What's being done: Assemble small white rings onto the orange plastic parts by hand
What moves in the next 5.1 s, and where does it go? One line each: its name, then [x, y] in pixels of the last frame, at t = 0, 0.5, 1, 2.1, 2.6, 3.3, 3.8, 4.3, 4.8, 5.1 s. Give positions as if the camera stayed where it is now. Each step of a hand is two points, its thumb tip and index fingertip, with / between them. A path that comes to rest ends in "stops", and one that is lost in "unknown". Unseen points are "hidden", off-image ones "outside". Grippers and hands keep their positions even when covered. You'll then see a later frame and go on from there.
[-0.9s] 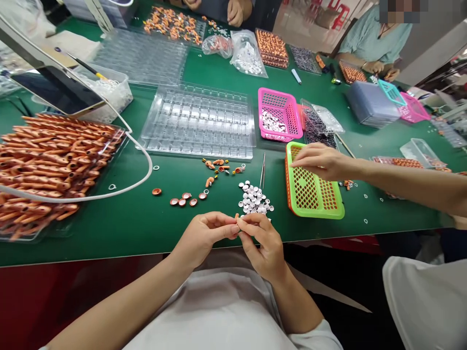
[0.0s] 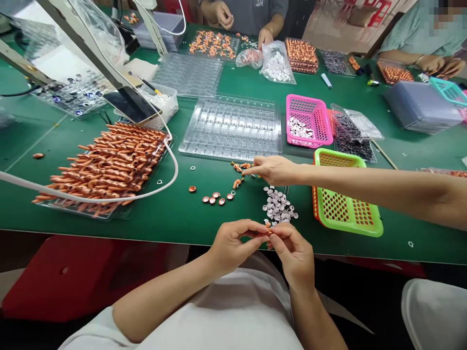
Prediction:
orange plastic part: [269, 233] [211, 207] [184, 188] [250, 232] [262, 241] [261, 239] [261, 239] [259, 231] stops
left hand: [268, 238]/[269, 233] [216, 215]/[214, 213] [188, 192]/[187, 190] [248, 242]/[247, 239] [260, 250]/[260, 244] [256, 249]/[262, 245] [257, 245]/[256, 241] [259, 237]/[256, 234] [255, 243]/[255, 234] [257, 238]/[253, 233]
right hand: [273, 238]/[269, 235] [268, 219]/[263, 209] [307, 170]/[315, 152] [257, 244]/[253, 235] [268, 250]/[265, 242] [266, 249]/[264, 242] [264, 247]/[262, 237] [266, 242]/[263, 234] stops

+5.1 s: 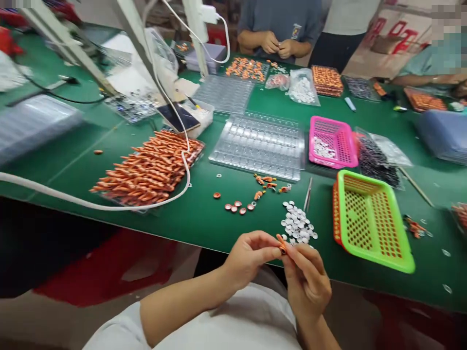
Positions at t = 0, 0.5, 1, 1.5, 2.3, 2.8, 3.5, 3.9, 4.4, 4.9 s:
orange plastic part: [282, 244] [283, 244] [278, 241] [284, 243] [281, 245] [282, 246] [282, 251] [284, 253] [286, 251] [285, 258]
left hand: [284, 252]/[279, 247] [280, 251]/[277, 248] [276, 249]/[267, 240] [284, 248]/[278, 241] [281, 250]/[277, 246] [283, 249]/[276, 247] [285, 253]/[277, 253] [284, 253]/[276, 255] [283, 257]/[281, 251] [290, 269]/[288, 246]

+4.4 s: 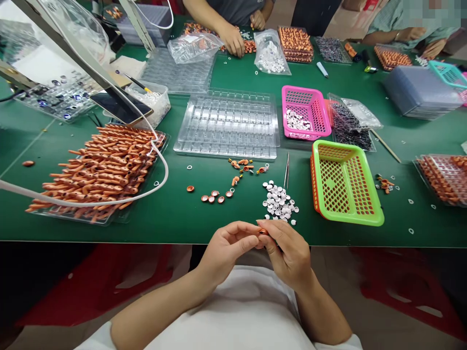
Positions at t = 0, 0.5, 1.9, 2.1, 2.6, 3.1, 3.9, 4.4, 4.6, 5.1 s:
orange plastic part: [263, 231] [262, 238] [262, 226] [262, 229] [263, 231] [263, 233] [262, 239] [259, 242] [257, 239] [261, 230]
left hand: [259, 238]/[258, 233] [267, 248]/[266, 226] [262, 231]/[260, 225] [263, 228]/[262, 228] [264, 229]/[263, 232] [262, 228]/[261, 234] [267, 247]/[264, 228] [263, 253]/[260, 233] [259, 248]/[257, 230] [263, 244]/[258, 219]
right hand: [266, 240]/[259, 225] [266, 248]/[261, 232] [267, 235]/[262, 219] [266, 237]/[261, 220] [266, 239]/[262, 221] [264, 239]/[258, 224] [265, 246]/[260, 233] [261, 248]/[256, 236] [259, 246]/[253, 234] [266, 233]/[259, 225]

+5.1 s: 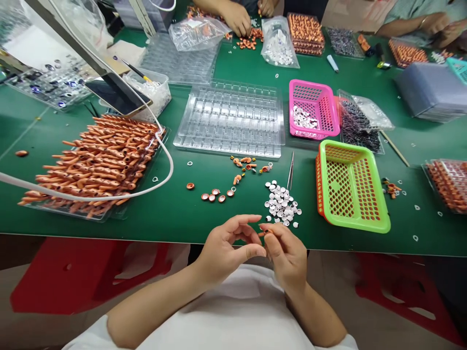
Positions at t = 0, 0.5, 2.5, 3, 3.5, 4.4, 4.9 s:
orange plastic part: [263, 233] [267, 230] outside [23, 210] hidden hidden hidden
left hand: [265, 249]/[261, 222] [262, 237]/[264, 233] outside [28, 206]/[33, 202] [20, 212]/[12, 206] [201, 200]/[201, 181] [185, 201]/[187, 187]
right hand: [268, 237]/[261, 228] [277, 226]/[265, 242] unknown

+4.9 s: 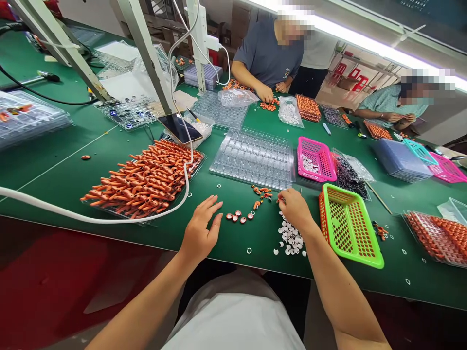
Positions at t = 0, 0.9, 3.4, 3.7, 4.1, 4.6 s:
orange plastic part with white ring: [279, 199] [278, 243] [285, 249] [284, 249] [285, 248] [286, 251]
left hand: [220, 217]/[224, 205] [276, 253]/[271, 248] unknown
right hand: [281, 200]/[277, 199] [280, 248]/[280, 242] [280, 258]/[280, 250] [281, 256]/[282, 250] [286, 253]/[285, 249] [283, 257]/[280, 252]

